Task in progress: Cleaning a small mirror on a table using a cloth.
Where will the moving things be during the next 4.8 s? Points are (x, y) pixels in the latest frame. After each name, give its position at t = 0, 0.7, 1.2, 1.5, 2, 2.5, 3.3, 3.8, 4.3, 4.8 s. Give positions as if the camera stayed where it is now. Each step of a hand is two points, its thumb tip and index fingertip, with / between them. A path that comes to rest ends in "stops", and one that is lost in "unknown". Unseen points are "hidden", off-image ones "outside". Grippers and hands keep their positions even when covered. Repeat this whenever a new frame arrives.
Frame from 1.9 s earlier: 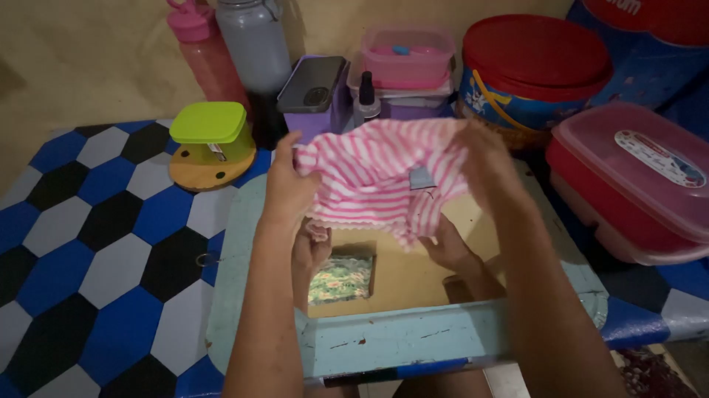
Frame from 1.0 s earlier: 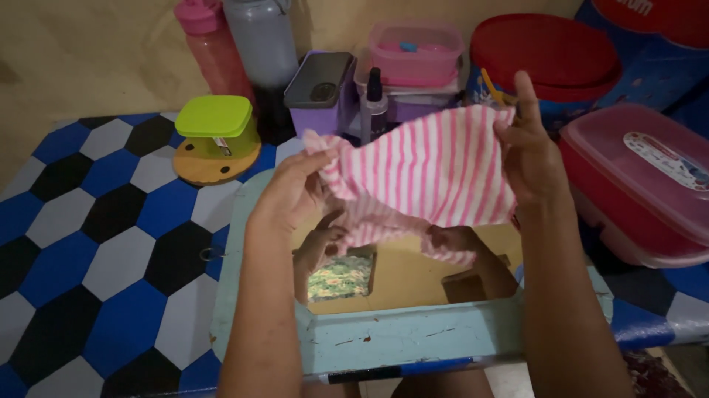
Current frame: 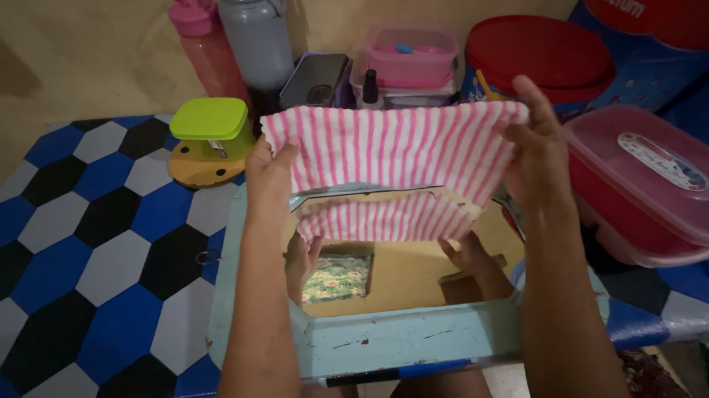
pink and white striped cloth: (397, 149) (390, 154) (396, 206) (392, 201) (363, 221) (362, 209) (378, 188) (388, 222) (387, 222) (392, 215)
left hand: (295, 137)/(298, 127) (277, 130)/(280, 138) (320, 191)/(304, 172) (323, 182)/(302, 164) (325, 150)/(341, 165) (332, 160)/(343, 164) (337, 160)/(337, 152) (344, 205)/(353, 191) (350, 199)/(348, 196) (254, 157)/(263, 152)
right hand: (504, 128)/(519, 81) (512, 114)/(511, 114) (468, 169)/(487, 157) (468, 158)/(471, 128) (364, 186)/(361, 150) (401, 173)/(401, 163) (424, 186)/(418, 172) (431, 208)/(425, 205) (416, 198)/(428, 204) (333, 243)/(315, 218)

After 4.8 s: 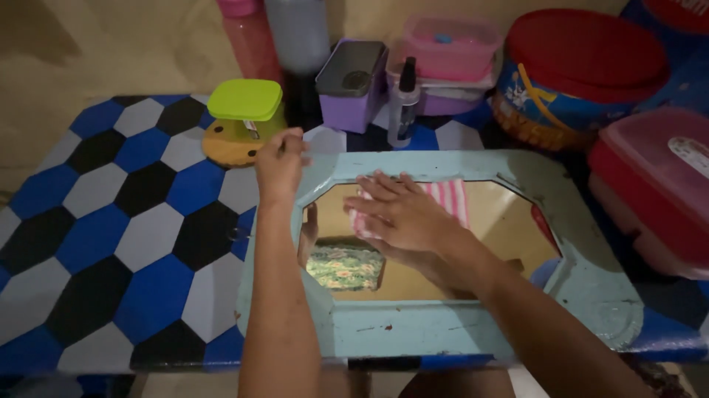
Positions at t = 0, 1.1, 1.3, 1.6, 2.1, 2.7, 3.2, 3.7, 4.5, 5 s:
pink and white striped cloth: (427, 201) (410, 205) (364, 211) (351, 224) stops
round wooden board with holes: (236, 146) (236, 146) (236, 146) (236, 146) (236, 146) (236, 146) (236, 146) (236, 146) (254, 139) (247, 142)
left hand: (293, 136)/(301, 132) (319, 156)/(321, 150) (321, 157)/(317, 149) (321, 156)/(319, 150) (319, 154)/(318, 149) (318, 153)/(315, 146) (322, 157)/(316, 148) (269, 121)/(277, 123) (238, 130)/(236, 133) (292, 140)/(255, 108)
right hand: (366, 225)/(349, 200) (399, 177)/(407, 147) (354, 186)/(359, 152) (328, 193)/(334, 157) (328, 195)/(334, 160) (331, 206)/(336, 166) (331, 204)/(336, 164) (333, 209)/(337, 171) stops

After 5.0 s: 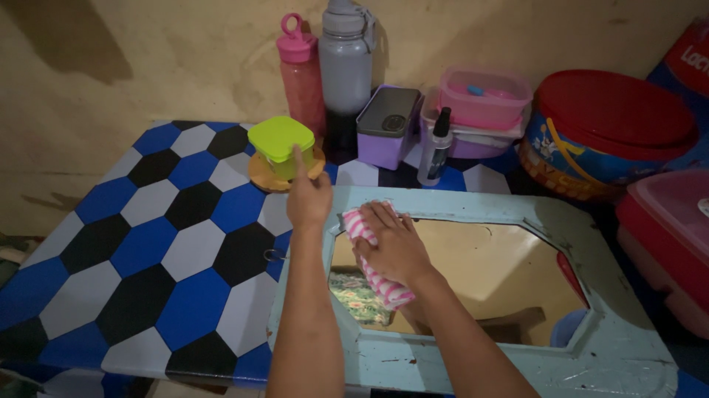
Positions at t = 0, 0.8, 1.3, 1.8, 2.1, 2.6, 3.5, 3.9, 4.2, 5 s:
pink and white striped cloth: (372, 260) (373, 259) (372, 259) (374, 262) (374, 260) (373, 260) (356, 307) (502, 275) (499, 230) (414, 289)
left hand: (323, 174)/(293, 143) (320, 184)/(293, 147) (329, 190)/(292, 151) (329, 190)/(292, 151) (328, 190)/(292, 151) (328, 189)/(303, 163) (333, 177)/(326, 184) (334, 182)/(327, 189) (336, 187)/(332, 194) (326, 182)/(322, 183)
right hand: (358, 243)/(365, 206) (359, 242)/(366, 205) (359, 242)/(365, 207) (360, 243)/(366, 206) (359, 244)/(366, 206) (360, 243)/(366, 206) (341, 288)/(339, 241) (472, 298)/(464, 282) (478, 237)/(489, 210) (394, 284)/(379, 258)

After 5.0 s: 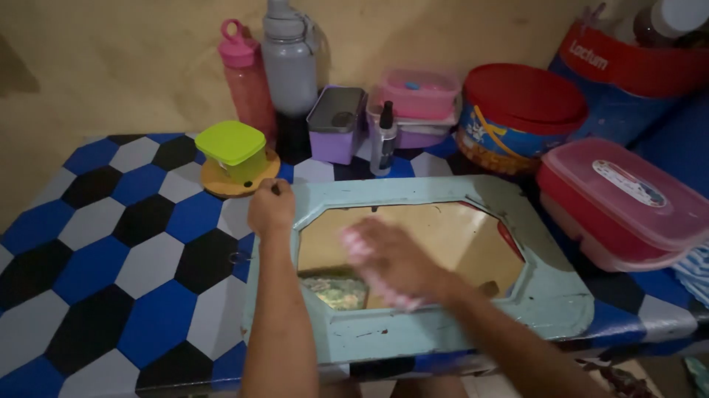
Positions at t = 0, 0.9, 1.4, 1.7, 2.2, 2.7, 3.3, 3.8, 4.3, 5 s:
pink and white striped cloth: (374, 265) (390, 219) (325, 283) (477, 226) (397, 223) (364, 287) (465, 213) (328, 244) (449, 212) (417, 234)
left hand: (282, 180)/(278, 182) (393, 222)/(392, 219) (388, 226)/(388, 219) (392, 230)/(392, 221) (325, 186)/(323, 186) (293, 188)/(292, 185) (298, 194)/(293, 185) (297, 195)/(292, 185) (297, 195)/(289, 185) (282, 190)/(284, 179)
right hand: (356, 264)/(340, 242) (360, 206)/(354, 181) (314, 289)/(298, 254) (479, 188)/(475, 192) (382, 211)/(380, 188) (349, 287)/(332, 264) (458, 194)/(465, 171) (312, 218)/(307, 194) (432, 189)/(429, 173) (405, 226)/(401, 193)

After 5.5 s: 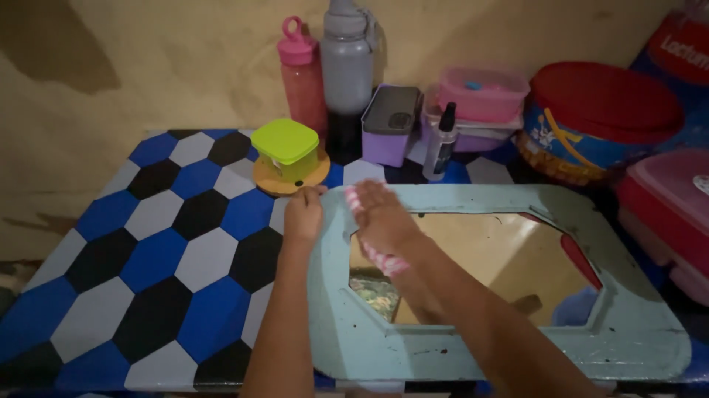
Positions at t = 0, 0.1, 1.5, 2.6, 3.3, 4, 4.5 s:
pink and white striped cloth: (370, 234) (355, 247) (414, 234) (535, 247) (477, 249) (354, 299) (523, 339)
left hand: (310, 187)/(322, 189) (307, 185)/(321, 190) (318, 195)/(320, 191) stops
right hand: (361, 218)/(352, 187) (339, 234)/(332, 209) (421, 240)/(402, 203) (537, 251)/(528, 220) (465, 223)/(469, 204) (343, 293)/(334, 259) (503, 343)/(467, 325)

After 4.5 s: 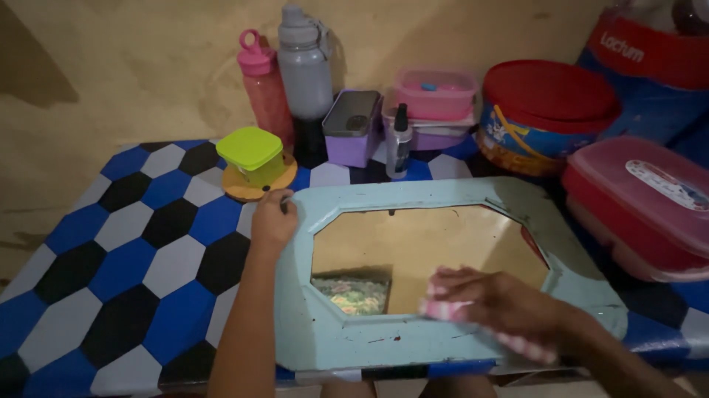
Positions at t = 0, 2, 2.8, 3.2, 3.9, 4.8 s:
pink and white striped cloth: (476, 318) (459, 236) (339, 247) (465, 214) (447, 218) (328, 275)
right hand: (458, 324)/(427, 309) (451, 245)/(461, 203) (339, 229)/(329, 204) (455, 181)/(455, 187) (447, 196)/(446, 180) (324, 261)/(319, 234)

